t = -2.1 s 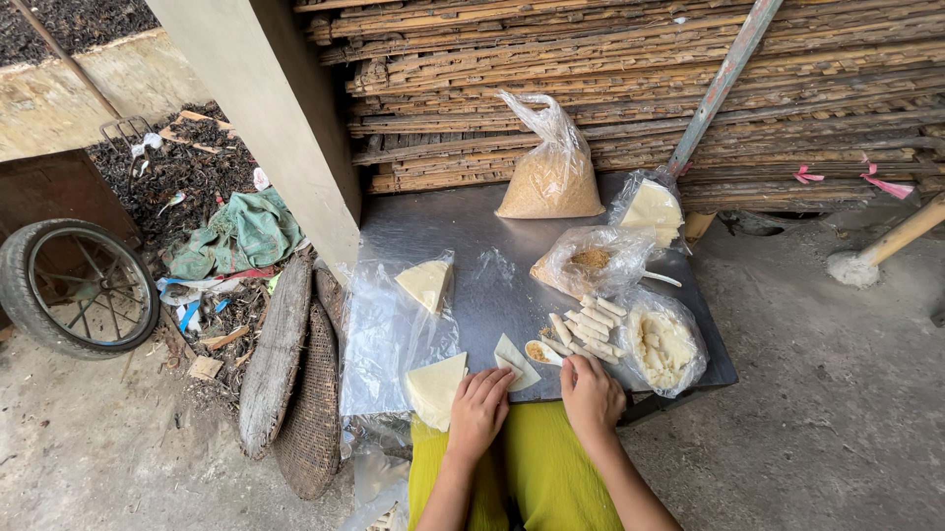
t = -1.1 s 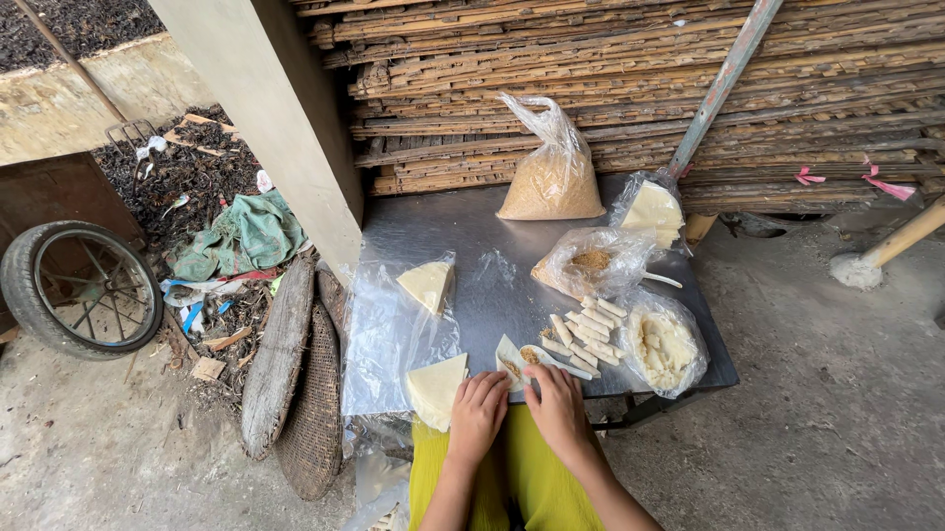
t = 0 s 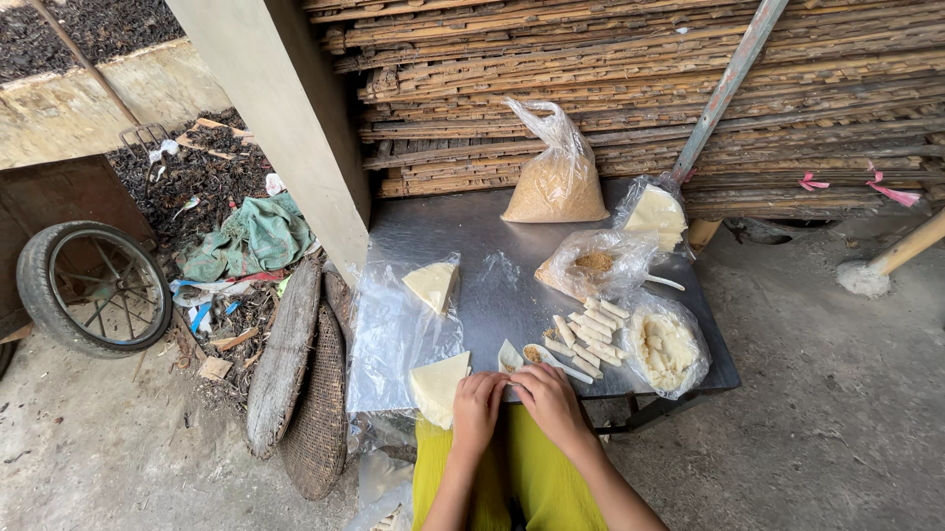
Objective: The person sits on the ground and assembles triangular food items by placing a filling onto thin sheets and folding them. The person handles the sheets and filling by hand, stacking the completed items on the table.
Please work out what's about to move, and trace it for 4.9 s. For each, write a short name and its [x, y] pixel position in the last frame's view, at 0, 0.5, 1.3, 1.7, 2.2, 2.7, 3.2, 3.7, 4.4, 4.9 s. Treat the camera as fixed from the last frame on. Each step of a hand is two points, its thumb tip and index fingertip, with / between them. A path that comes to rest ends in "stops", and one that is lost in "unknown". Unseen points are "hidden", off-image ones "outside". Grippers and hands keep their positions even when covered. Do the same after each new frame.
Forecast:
left hand: [502, 383]/[503, 377] [498, 363]/[499, 358] [503, 376]/[505, 370] [503, 388]/[505, 383] [504, 385]/[503, 378] [502, 383]/[502, 376] [500, 381]/[501, 373] [500, 377]/[502, 368] [503, 379]/[505, 357] [506, 383]/[501, 357]
right hand: [517, 389]/[516, 376] [510, 365]/[514, 362] [513, 379]/[516, 368] [513, 386]/[515, 380] [510, 386]/[512, 376] [509, 385]/[510, 372] [510, 381]/[513, 368] [510, 378]/[511, 366] [515, 375]/[516, 353] [523, 374]/[525, 358]

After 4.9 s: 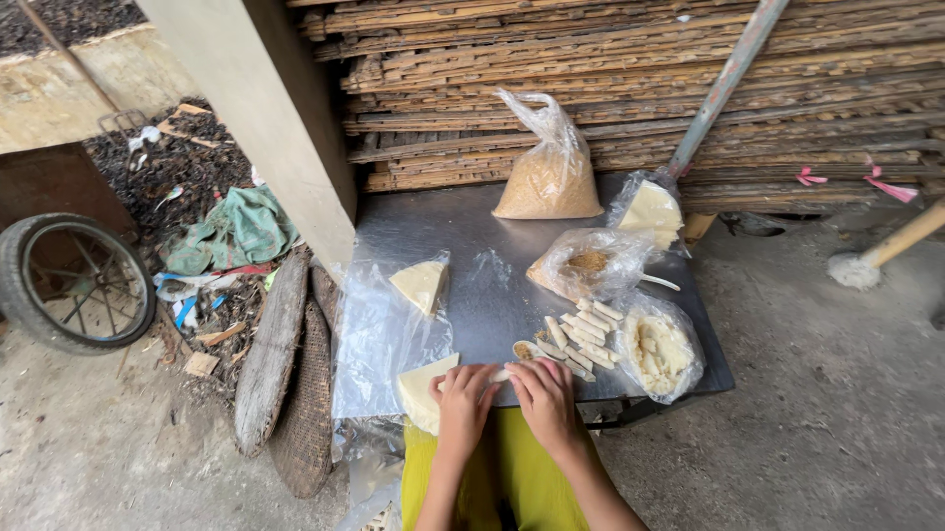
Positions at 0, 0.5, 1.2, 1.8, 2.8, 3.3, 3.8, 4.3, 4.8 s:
wrapper with filling: [501, 376] [599, 312] [587, 309] hidden hidden hidden hidden hidden hidden
thin triangular pastry sheet: [421, 391] [421, 391] [421, 391] [423, 395] [459, 295] [463, 287] stops
thin triangular pastry sheet: hidden hidden hidden hidden [431, 390] [426, 391] [457, 294] [462, 308] [455, 309]
left hand: [495, 389]/[490, 362] [427, 422]/[400, 385] [423, 403]/[412, 387] [408, 403]/[407, 384] [423, 408]/[426, 398] [423, 397]/[407, 381] [427, 413]/[423, 389] [427, 400]/[424, 392] [434, 395]/[429, 388]
right hand: [513, 379]/[514, 362] [598, 342]/[606, 318] [596, 337]/[605, 324] [449, 409]/[449, 385] [485, 314]/[483, 308] [428, 366]/[425, 363] [477, 302]/[475, 300] [494, 319]/[492, 315] [454, 393]/[445, 372]

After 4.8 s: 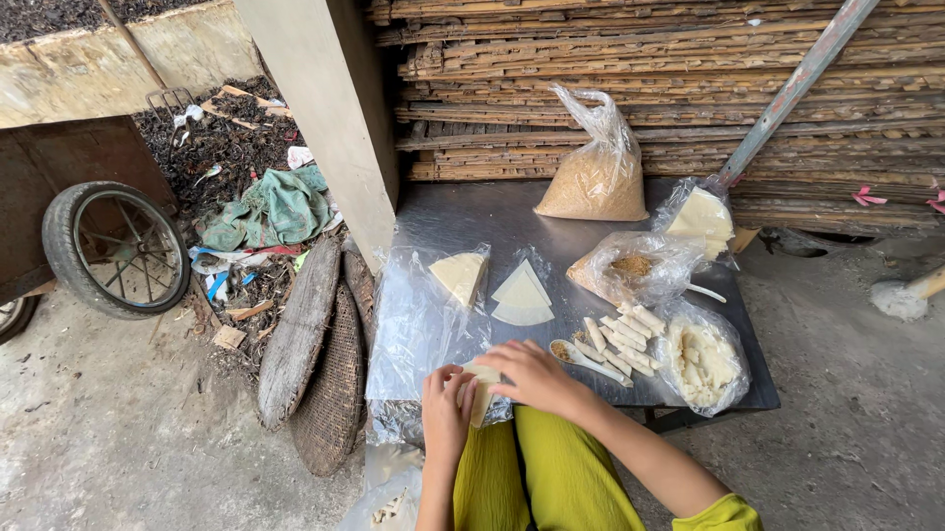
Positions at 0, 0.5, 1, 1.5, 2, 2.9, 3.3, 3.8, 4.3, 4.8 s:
thin triangular pastry sheet: [481, 383] [514, 277] [523, 316] stops
thin triangular pastry sheet: hidden [477, 391] [477, 391] [468, 387] [472, 381] [478, 374] [481, 378] [465, 373] [510, 358] [515, 308]
left hand: [474, 383]/[469, 376] [465, 392]/[452, 367] [449, 390]/[441, 377] [454, 403]/[437, 398] [471, 398]/[457, 399] [474, 394]/[465, 384] [463, 393]/[464, 395] [494, 398]/[471, 379] [451, 396]/[442, 387] [458, 396]/[443, 376]
right hand: [492, 384]/[486, 362] [515, 291]/[513, 287] [544, 334]/[539, 329] [485, 404]/[478, 387] [476, 402]/[474, 394] [494, 375]/[488, 378] [498, 370]/[495, 371] [489, 383]/[483, 382] [531, 343]/[527, 347] [524, 331]/[523, 327]

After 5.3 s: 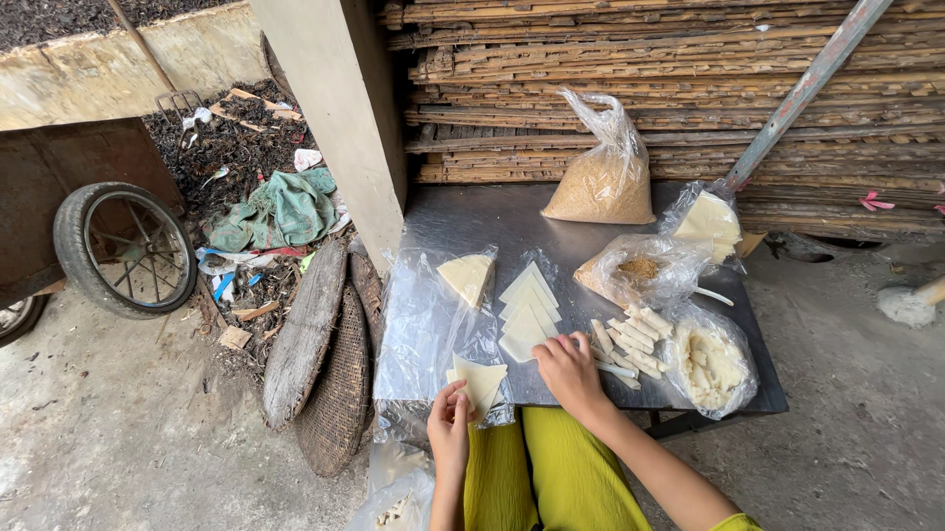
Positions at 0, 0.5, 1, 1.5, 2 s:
thin triangular pastry sheet: [478, 382] [479, 379] [498, 343] [522, 351] [525, 367]
left hand: [463, 398]/[464, 384] [477, 394]/[473, 377] [485, 393]/[480, 371] [459, 429]/[469, 400] [477, 408]/[473, 398]
right hand: [540, 359]/[537, 352] [530, 390]/[528, 352] [510, 327]/[508, 325] [541, 371]/[539, 365] [554, 384]/[546, 378]

